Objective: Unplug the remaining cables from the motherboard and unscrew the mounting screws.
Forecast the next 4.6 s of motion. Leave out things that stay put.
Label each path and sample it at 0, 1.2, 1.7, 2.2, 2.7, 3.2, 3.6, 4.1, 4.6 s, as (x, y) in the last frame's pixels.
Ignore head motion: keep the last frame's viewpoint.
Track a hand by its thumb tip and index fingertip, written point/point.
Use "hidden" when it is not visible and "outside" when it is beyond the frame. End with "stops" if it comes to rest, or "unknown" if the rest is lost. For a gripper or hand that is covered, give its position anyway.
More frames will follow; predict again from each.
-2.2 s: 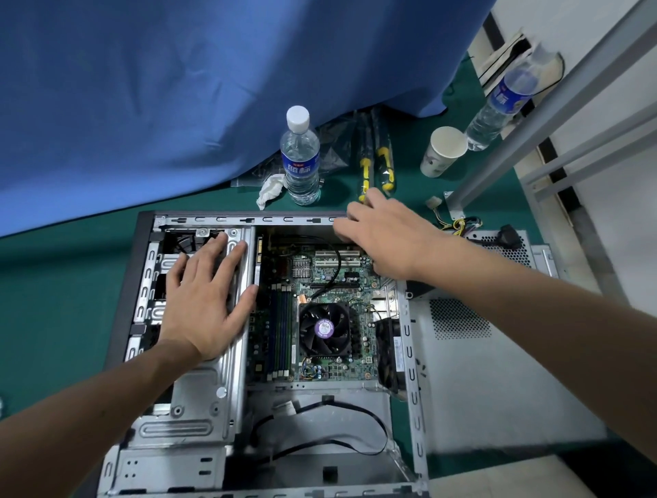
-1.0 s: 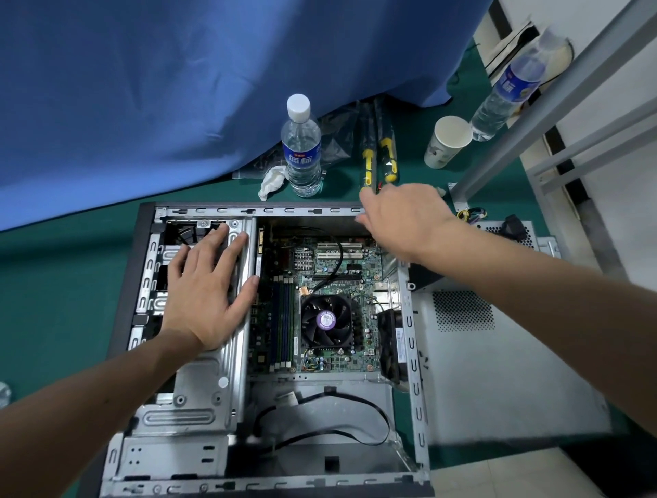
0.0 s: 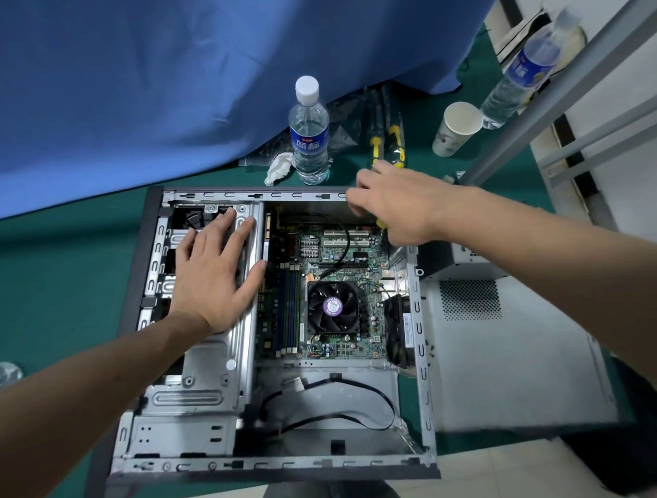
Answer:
green and yellow screwdriver: (381, 221) (387, 217) (386, 218) (386, 220) (386, 216) (384, 213) (380, 215) (379, 215) (396, 205)
right hand: (379, 222)/(364, 202) (387, 223)/(378, 198) (377, 220)/(383, 192) (377, 201)/(385, 186) (394, 220)/(376, 202) (376, 214)/(384, 191) (370, 215)/(377, 193) (375, 206)/(376, 192) (396, 202)/(395, 187)

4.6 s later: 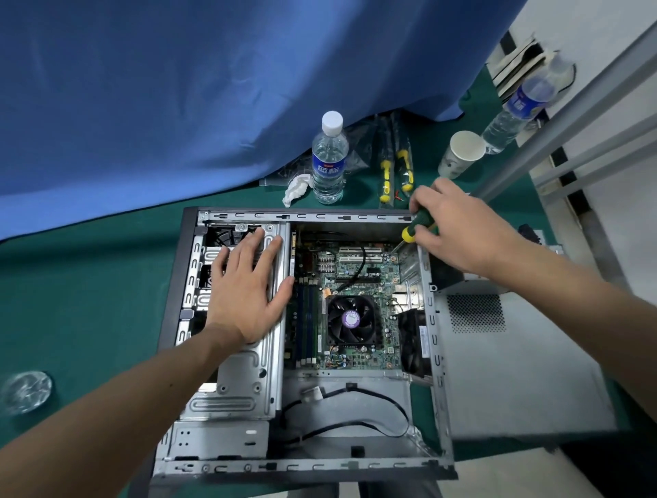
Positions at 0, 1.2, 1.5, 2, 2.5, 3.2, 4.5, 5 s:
green and yellow screwdriver: (415, 228) (486, 362) (473, 410) (494, 383) (434, 328) (481, 314) (407, 243) (407, 247)
left hand: (289, 273)/(275, 239) (384, 341)/(387, 372) (435, 374)/(434, 435) (431, 355)/(424, 398) (299, 293)/(273, 255) (299, 296)/(272, 258) (291, 258)/(274, 220) (292, 257)/(274, 219)
right hand: (415, 225)/(414, 212) (483, 389)/(463, 363) (434, 414)/(429, 395) (469, 378)/(467, 392) (430, 340)/(428, 340) (477, 335)/(480, 304) (388, 239)/(401, 233) (387, 241)/(397, 234)

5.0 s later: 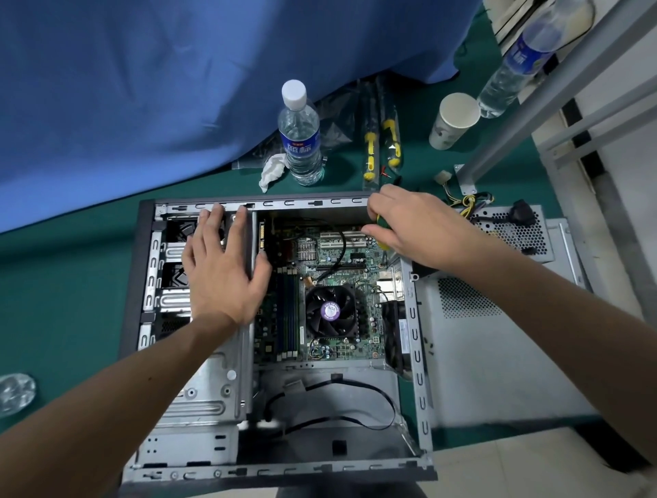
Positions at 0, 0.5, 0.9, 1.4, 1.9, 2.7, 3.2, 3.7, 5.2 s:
green and yellow screwdriver: (383, 234) hidden hidden hidden hidden hidden hidden (380, 246) (376, 247)
right hand: (360, 229)/(373, 220) (370, 226)/(379, 231) (357, 234)/(379, 214) (379, 239)/(361, 226) (372, 247)/(352, 234) (355, 232)/(353, 226) (358, 228)/(374, 209) (362, 218)/(371, 206) (366, 245)/(360, 220)

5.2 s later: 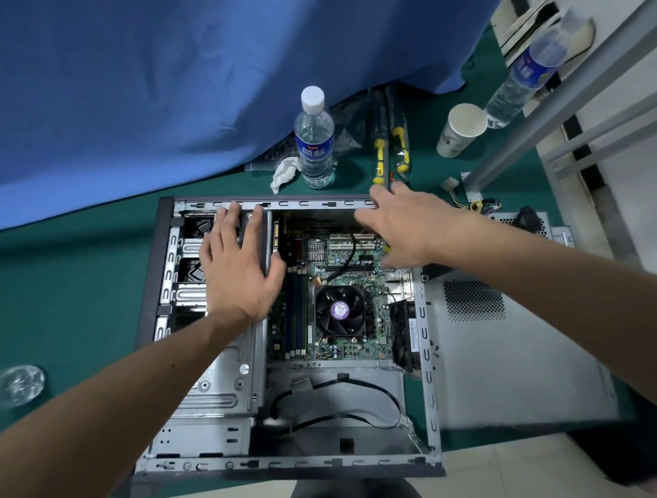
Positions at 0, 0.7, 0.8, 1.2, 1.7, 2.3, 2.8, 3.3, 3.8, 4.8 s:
green and yellow screwdriver: (388, 247) (390, 234) (395, 232) (425, 259) (456, 291) (471, 374) (473, 362) (436, 323) (466, 344) (396, 350)
left hand: (275, 252)/(254, 209) (276, 252)/(253, 209) (276, 252)/(253, 209) (285, 251)/(266, 210) (358, 287)/(356, 260) (409, 339)/(415, 374) (373, 341)/(367, 355) (273, 324)/(259, 275) (276, 325)/(259, 275) (273, 321)/(259, 275)
right hand: (378, 246)/(372, 222) (385, 216)/(379, 205) (389, 214)/(389, 206) (452, 235)/(450, 241) (491, 272)/(486, 275) (425, 384)/(425, 363) (447, 356)/(447, 377) (426, 336)/(427, 347) (453, 355)/(453, 361) (383, 326)/(391, 331)

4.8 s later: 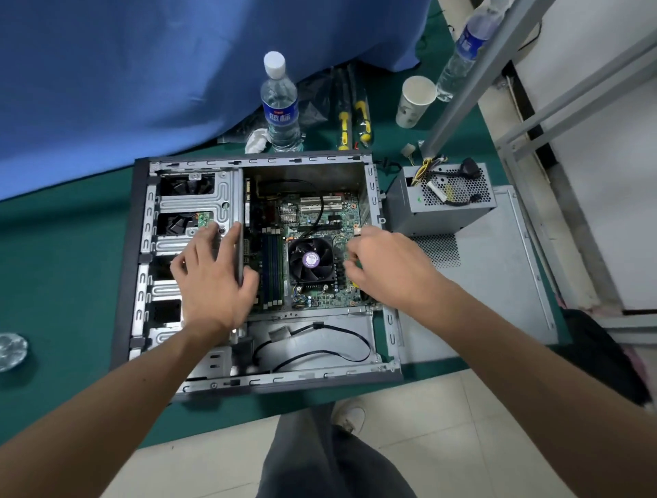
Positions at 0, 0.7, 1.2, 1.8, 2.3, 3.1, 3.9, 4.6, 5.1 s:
green and yellow screwdriver: (357, 275) (353, 284) hidden hidden hidden hidden (351, 292) stops
right hand: (344, 254)/(353, 261) (343, 266)/(353, 273) (337, 270)/(347, 268) (335, 273)/(345, 270) (337, 274)/(345, 261) (337, 269)/(338, 259) (342, 272)/(331, 264) (338, 268)/(338, 253) (354, 284)/(334, 274)

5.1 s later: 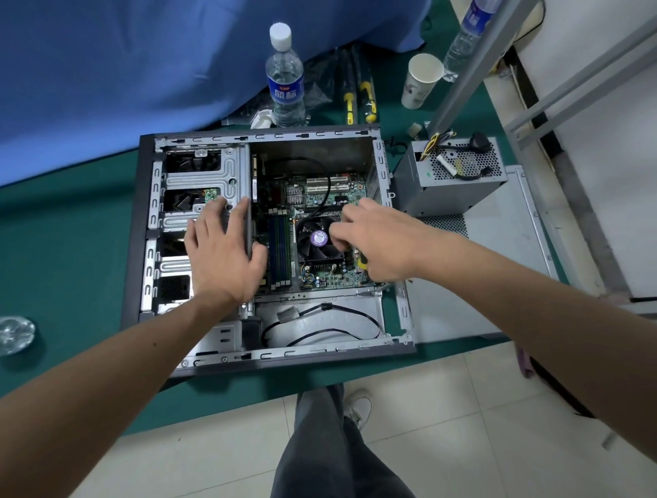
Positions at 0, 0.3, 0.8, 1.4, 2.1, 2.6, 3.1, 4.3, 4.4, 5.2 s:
green and yellow screwdriver: (361, 261) (360, 264) (361, 260) hidden hidden (358, 252) (364, 238) (429, 245) (437, 241) (427, 260)
left hand: (257, 240)/(240, 201) (257, 240)/(240, 201) (257, 241)/(240, 201) (257, 241)/(240, 201) (257, 243)/(239, 201) (257, 244)/(239, 200) (258, 243)/(240, 201) (332, 268)/(336, 267) (338, 267)/(342, 274) (385, 263)/(385, 293)
right hand: (364, 257)/(344, 247) (355, 247)/(343, 241) (363, 254)/(338, 245) (355, 239)/(344, 233) (355, 237)/(354, 226) (358, 246)/(342, 235) (359, 235)/(356, 230) (461, 228)/(457, 232) (459, 238)/(455, 242) (403, 269)/(405, 276)

